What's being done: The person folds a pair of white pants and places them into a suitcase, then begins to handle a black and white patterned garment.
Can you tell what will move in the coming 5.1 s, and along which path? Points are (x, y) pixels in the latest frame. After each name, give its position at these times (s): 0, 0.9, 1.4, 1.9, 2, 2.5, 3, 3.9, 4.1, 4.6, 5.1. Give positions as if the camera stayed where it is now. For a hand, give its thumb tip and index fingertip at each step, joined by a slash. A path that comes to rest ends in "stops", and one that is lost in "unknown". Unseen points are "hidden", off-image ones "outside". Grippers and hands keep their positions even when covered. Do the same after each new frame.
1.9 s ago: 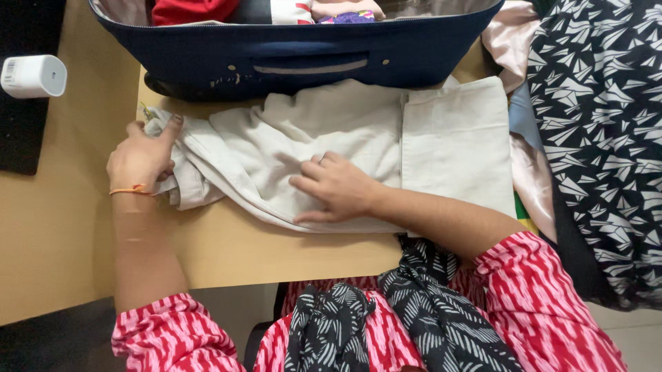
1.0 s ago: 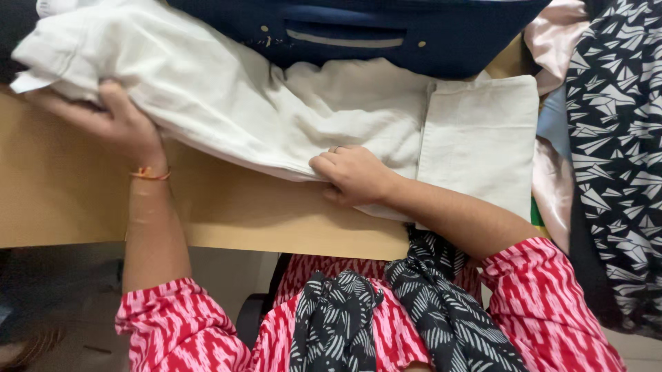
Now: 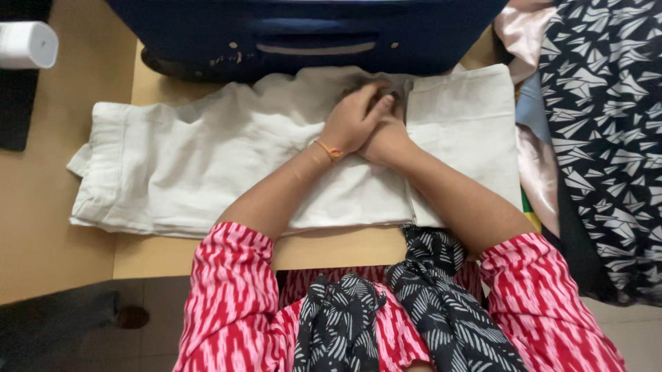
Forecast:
white pants: (300, 150) (308, 152) (308, 156) (309, 155) (310, 155) (340, 158) (368, 156) (347, 171) (346, 172) (328, 156) (327, 151)
left hand: (389, 98)/(388, 82) (401, 138)/(412, 106) (406, 138)/(411, 104) (411, 174)/(411, 115) (410, 175)/(406, 113) (439, 173)/(429, 111) (473, 163)/(459, 108) (423, 86)/(406, 80) (394, 92)/(379, 88) (456, 135)/(457, 91) (413, 156)/(412, 99)
right hand: (346, 140)/(347, 103) (424, 84)/(430, 72) (475, 126)/(515, 96) (485, 145)/(493, 130) (491, 139)/(498, 122) (532, 114)/(509, 74) (517, 117)/(493, 77) (424, 156)/(417, 144) (427, 148)/(442, 102) (399, 175)/(422, 102) (409, 157)/(429, 97)

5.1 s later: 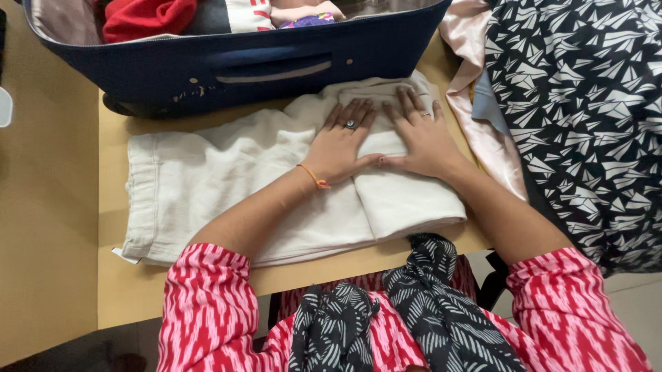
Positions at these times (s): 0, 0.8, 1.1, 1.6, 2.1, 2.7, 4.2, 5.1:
white pants: (300, 165) (321, 173) (395, 157) (382, 172) (347, 179) (345, 178) (343, 174) (349, 170)
left hand: (384, 159)/(375, 105) (388, 166)/(377, 111) (395, 188)/(401, 134) (411, 191)/(411, 140) (391, 189)/(395, 156) (323, 143)/(328, 146) (343, 160)/(340, 123) (360, 152)/(351, 114)
right hand: (380, 161)/(391, 101) (436, 129)/(429, 108) (516, 93)/(503, 77) (444, 121)/(465, 61) (350, 167)/(343, 151) (356, 152)/(367, 118) outside (394, 147)/(396, 135)

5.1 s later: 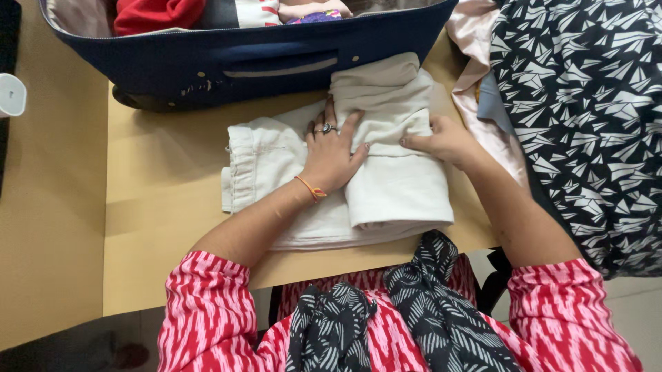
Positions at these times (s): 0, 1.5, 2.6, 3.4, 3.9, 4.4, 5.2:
white pants: (357, 165) (354, 161) (330, 180) (328, 178) hidden outside outside
left hand: (368, 147)/(360, 109) (326, 120)/(321, 116) (319, 173)/(316, 161) (308, 155)/(329, 136) outside outside outside
right hand: (402, 143)/(405, 131) (334, 184)/(344, 113) (332, 130)/(377, 86) (359, 132)/(339, 105) unknown

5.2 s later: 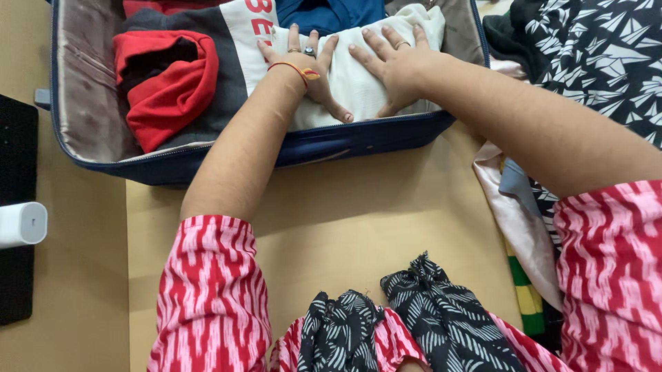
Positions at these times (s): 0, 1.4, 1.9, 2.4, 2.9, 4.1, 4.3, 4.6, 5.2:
white pants: (357, 77) (338, 121) stops
black and white patterned garment: (605, 88) outside outside (626, 262) (366, 279) (421, 243) (420, 244) (423, 254) (428, 263)
left hand: (348, 127)/(333, 36) (355, 83)/(345, 72) (401, 143)/(411, 133) (425, 202)/(441, 204) (275, 206)/(280, 201) (374, 183)/(366, 159) (369, 191)/(348, 160) (347, 188)/(346, 178) (372, 198)/(362, 207)
right hand: (382, 125)/(351, 46) (544, 71)/(590, 52) (609, 77)/(599, 89) (401, 268)/(403, 266) (335, 339)/(311, 329) (399, 173)/(408, 151) (409, 174)/(406, 156) (429, 173)/(424, 168) (401, 196)/(421, 195)

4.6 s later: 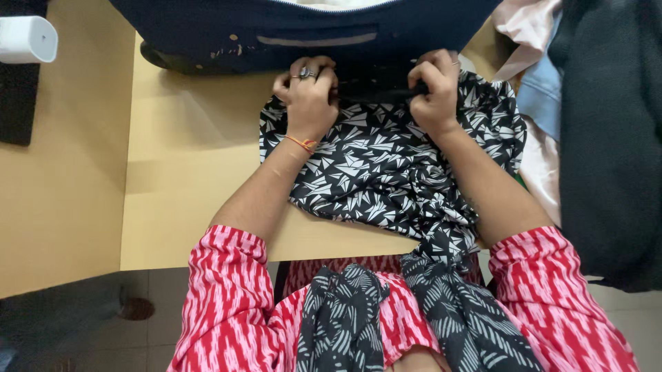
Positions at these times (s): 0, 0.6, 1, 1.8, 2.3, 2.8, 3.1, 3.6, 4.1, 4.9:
black and white patterned garment: (388, 160) (391, 170) (394, 178) (394, 180) (390, 180) (387, 178) (386, 178) (388, 177) stops
left hand: (333, 92)/(333, 79) (354, 104)/(343, 113) (383, 87)/(379, 78) (380, 87)/(384, 75) (387, 94)/(384, 80) (376, 81)/(365, 65) (377, 85)/(369, 75) (374, 90)/(370, 75) (378, 84)/(368, 66) (378, 82)/(376, 75)
right hand: (422, 91)/(418, 84) (387, 110)/(408, 114) (368, 131)/(384, 115) (391, 91)/(398, 81) (398, 81)/(406, 74) (397, 79)/(402, 74) (389, 83)/(398, 78) (385, 87)/(387, 86) (390, 79)/(391, 89) (387, 90)/(387, 72)

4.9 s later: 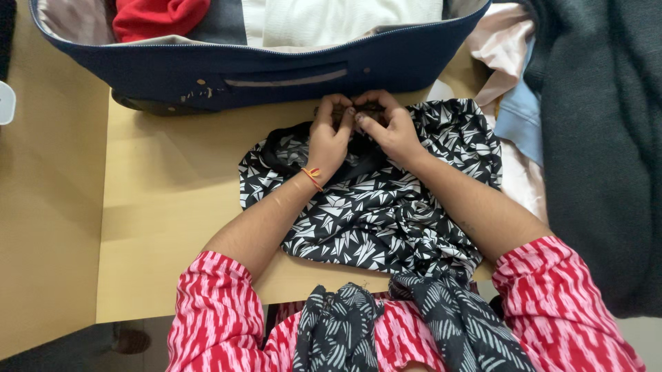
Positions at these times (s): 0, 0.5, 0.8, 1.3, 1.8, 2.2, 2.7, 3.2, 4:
right hand: (360, 118)/(359, 103) (360, 117)/(358, 103) (360, 121)/(358, 109) (372, 115)/(369, 110) (366, 117)/(365, 105) (363, 119)/(362, 108) (362, 117)/(359, 105) (367, 106)/(364, 99) (361, 118)/(366, 105)

